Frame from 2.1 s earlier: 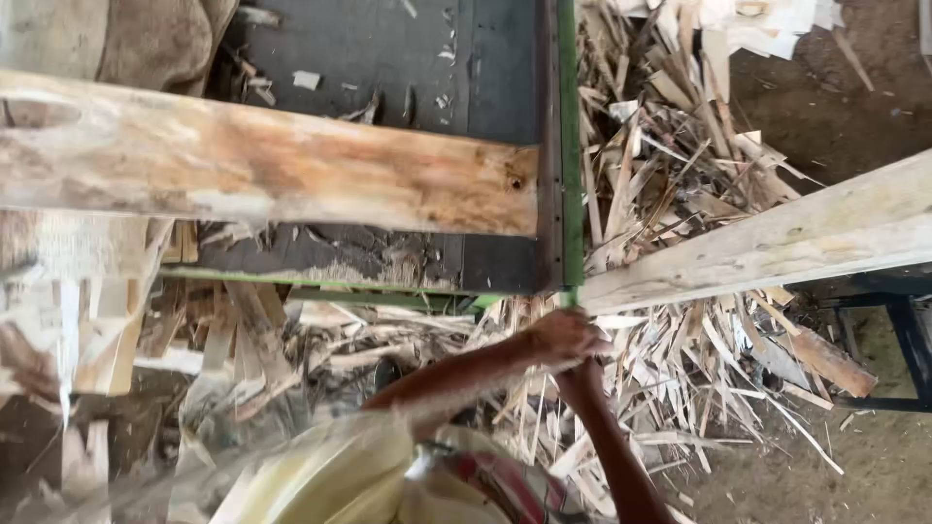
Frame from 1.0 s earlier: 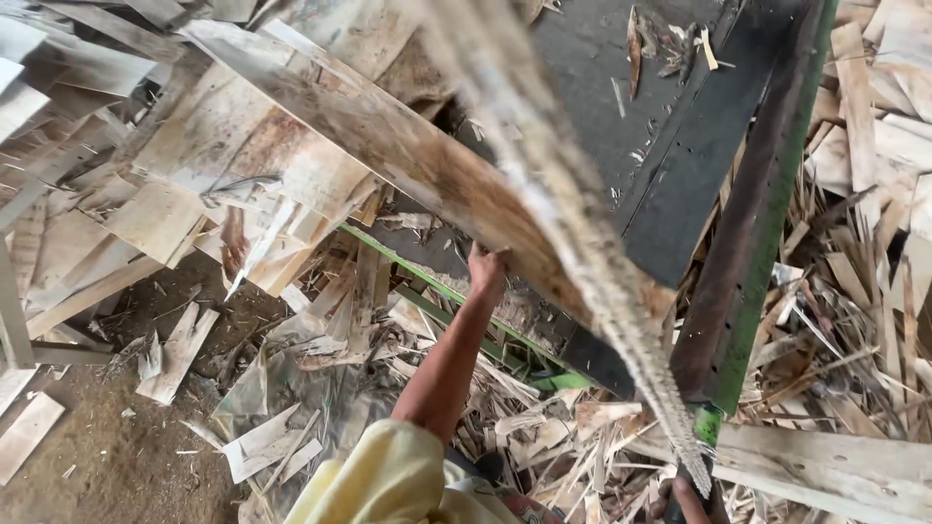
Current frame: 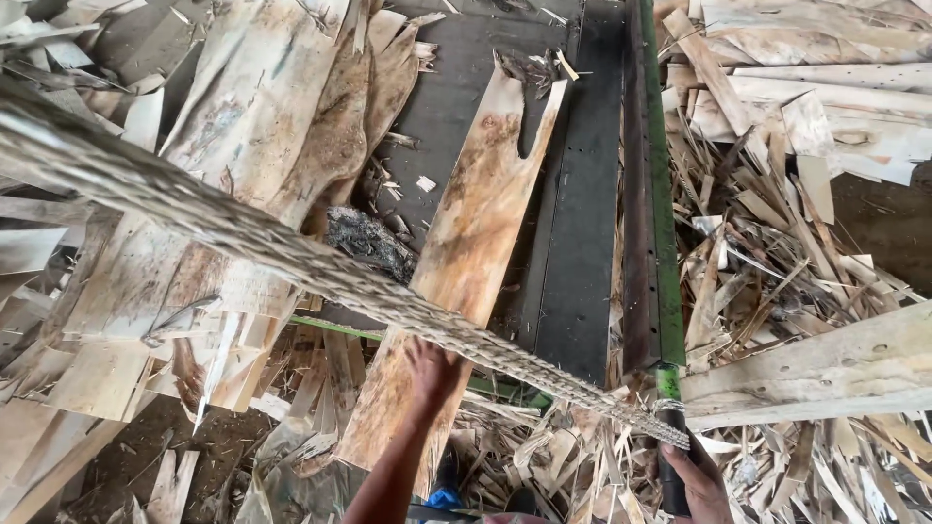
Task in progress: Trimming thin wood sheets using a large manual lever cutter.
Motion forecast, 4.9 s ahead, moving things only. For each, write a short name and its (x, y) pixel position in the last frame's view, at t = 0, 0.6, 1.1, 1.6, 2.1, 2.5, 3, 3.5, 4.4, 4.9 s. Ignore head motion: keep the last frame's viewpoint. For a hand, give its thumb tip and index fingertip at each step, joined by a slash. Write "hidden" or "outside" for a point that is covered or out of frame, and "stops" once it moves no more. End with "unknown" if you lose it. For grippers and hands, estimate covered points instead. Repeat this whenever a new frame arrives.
long thin wood sheet with brown stains: (451, 269) (457, 271) (403, 295) (313, 328) (283, 238) (342, 271) (422, 309) (456, 324) (457, 324) (468, 325)
green cutter lever blade with black handle: (651, 218) (656, 219) (670, 257) stops
left hand: (462, 345)/(440, 320) (472, 382)/(469, 346) (339, 359)/(356, 344) (152, 458)/(153, 413) (260, 320)/(235, 295) (352, 293)/(353, 302) (405, 341)/(410, 344) (448, 357)/(458, 361) (477, 375)/(483, 377) (482, 378)/(485, 374)
right hand: (669, 444)/(658, 429) (677, 448)/(665, 428) (521, 430)/(544, 399) (439, 290)/(433, 272) (302, 231)/(317, 219) (436, 341)/(446, 297) (617, 451)/(652, 447) (712, 464)/(726, 458) (721, 437)/(749, 438) (749, 443)/(777, 455)

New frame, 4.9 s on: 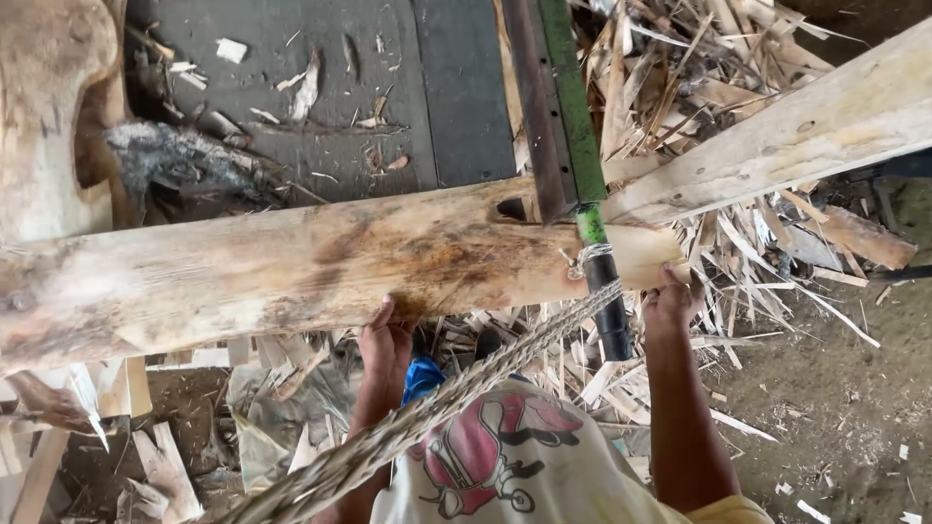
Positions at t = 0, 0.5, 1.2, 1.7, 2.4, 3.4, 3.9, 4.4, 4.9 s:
long thin wood sheet with brown stains: (335, 265) (304, 272) (322, 266) (334, 269) (333, 271) (297, 266) (305, 254) (320, 254) (340, 258)
green cutter lever blade with black handle: (553, 102) (553, 102) (553, 102) (553, 102) (553, 102) (507, 103) (506, 101) (545, 84) (545, 84)
left hand: (385, 305)/(388, 297) (386, 302)/(394, 300) (383, 296)/(387, 290) (381, 299)/(386, 293) (390, 299)/(398, 293) (389, 296)/(399, 292) (398, 290)/(402, 283) (381, 292)/(394, 285) (387, 292)/(397, 290)
right hand: (663, 269)/(689, 269) (638, 267)/(665, 257) (611, 304)/(605, 261) (645, 260)/(642, 263) (647, 259)/(645, 260) (546, 292)/(568, 255) (550, 296)/(564, 262) (619, 229)/(614, 214) (586, 175)/(581, 175)

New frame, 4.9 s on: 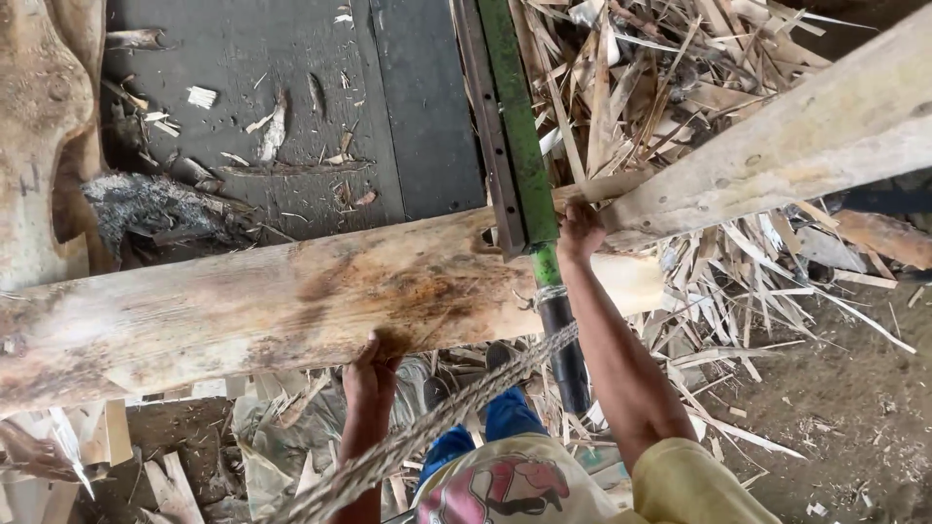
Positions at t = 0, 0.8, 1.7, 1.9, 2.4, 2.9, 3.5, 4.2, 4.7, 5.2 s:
long thin wood sheet with brown stains: (320, 303) (340, 297) (301, 319) (304, 318) (288, 305) (294, 347) (263, 332) (299, 275) (292, 240) (345, 204)
green cutter lever blade with black handle: (504, 131) (504, 131) (469, 165) (465, 166) (454, 132) (475, 175) (408, 136) stops
left hand: (370, 334)/(379, 332) (392, 327)/(400, 325) (389, 346)/(399, 347) (391, 344)/(400, 344) (395, 340)/(402, 341) (384, 366)/(386, 360) (287, 385)/(284, 396) (352, 341)/(346, 345) (332, 280)/(332, 272) (377, 348)/(342, 314)
right hand: (574, 201)/(570, 201) (572, 254)/(566, 239) (544, 366)/(558, 322) (536, 361)/(550, 320) (520, 306)/(533, 289) (570, 338)/(564, 314) (482, 385)/(478, 375) (480, 422)/(489, 385) unknown

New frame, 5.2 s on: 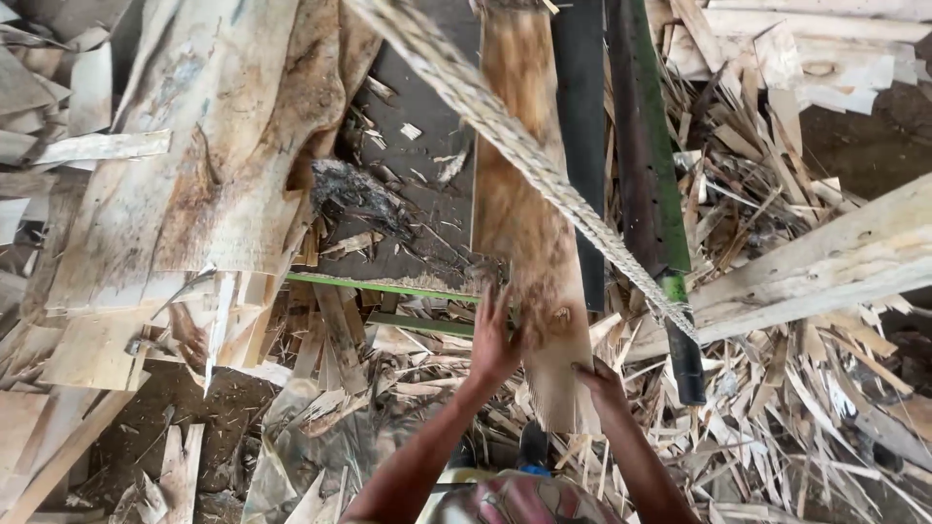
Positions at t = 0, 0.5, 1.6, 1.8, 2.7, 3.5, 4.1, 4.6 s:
long thin wood sheet with brown stains: (524, 211) (523, 202) (565, 165) (568, 154) (567, 172) (571, 168) (569, 164) (561, 160)
green cutter lever blade with black handle: (645, 153) (645, 153) (637, 150) (632, 153) (622, 173) (629, 173) (616, 169) (608, 178)
left hand: (523, 319)/(504, 284) (532, 365)/(529, 356) (566, 314)/(565, 296) (565, 305)/(562, 283) (562, 291)/(562, 277) (562, 268)/(562, 258) (562, 262)/(559, 255) (558, 261)/(556, 252)
right hand: (574, 364)/(576, 356) (573, 372)/(584, 357) (635, 348)/(651, 324) (629, 356)/(649, 330) (630, 359)/(638, 344) (641, 366)/(653, 351) (630, 364)/(650, 348) (608, 374)/(620, 351)

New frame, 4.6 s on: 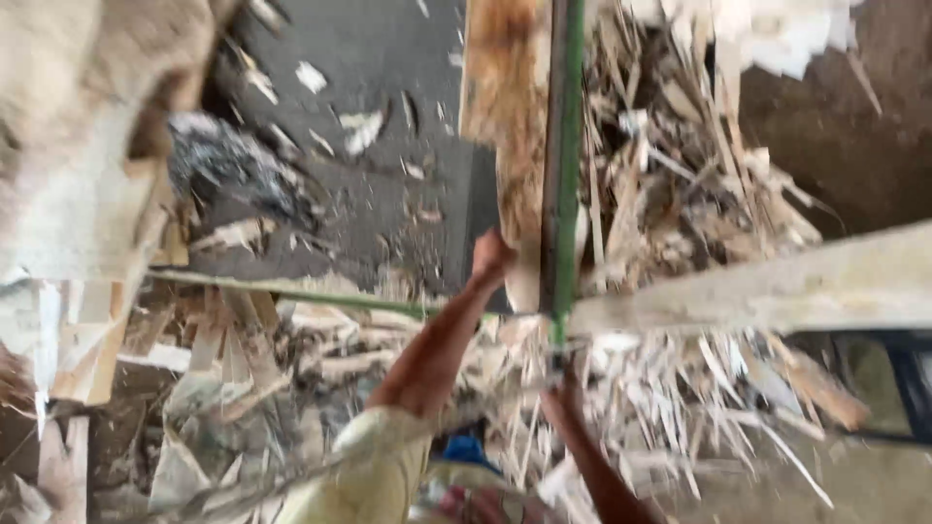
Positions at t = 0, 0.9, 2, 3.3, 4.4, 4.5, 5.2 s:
long thin wood sheet with brown stains: (510, 124) (481, 158) (457, 152) (256, 182) (241, 207) (254, 218) (233, 271)
green cutter lever blade with black handle: (564, 167) (618, 173) (618, 173) (585, 168) (599, 165) (613, 159) hidden
left hand: (502, 246)/(501, 234) (463, 284)/(469, 279) (438, 187)/(432, 174) (382, 223)/(376, 225) (381, 250)/(381, 250) (364, 275)/(362, 274) (313, 359)/(310, 339)
right hand: (550, 375)/(564, 349) (542, 374)/(534, 365) (567, 355)/(562, 338) (573, 377)/(588, 364) (623, 375)/(617, 377) (647, 364)/(620, 354) unknown

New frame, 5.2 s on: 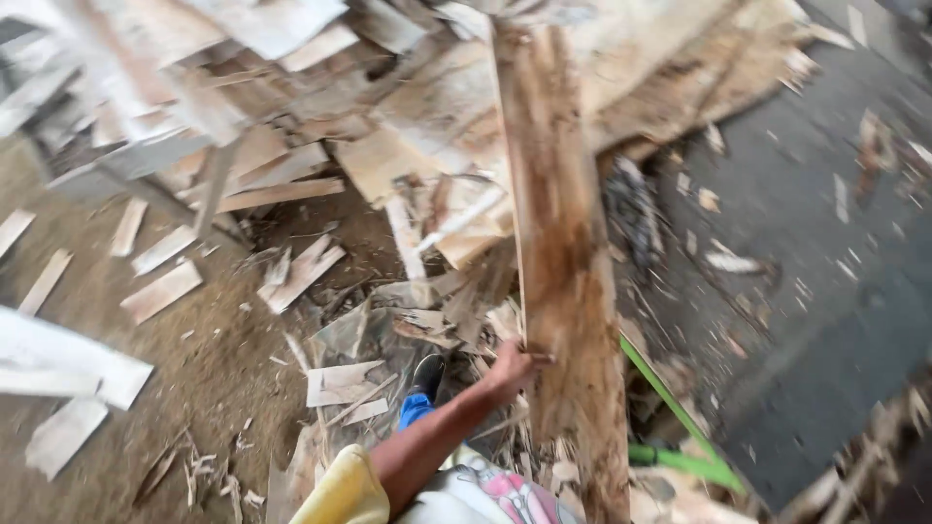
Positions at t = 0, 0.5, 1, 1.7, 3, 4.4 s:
long thin wood sheet with brown stains: (561, 262) (369, 17) hidden hidden hidden hidden
crumpled grey-black rag: (633, 211) (633, 211) (633, 211) (633, 211) (688, 277) hidden
left hand: (540, 357)/(546, 343) (293, 61)/(330, 58) (497, 267)/(501, 264) (551, 311)/(552, 306) (592, 199)/(589, 180) (599, 286)/(602, 278)

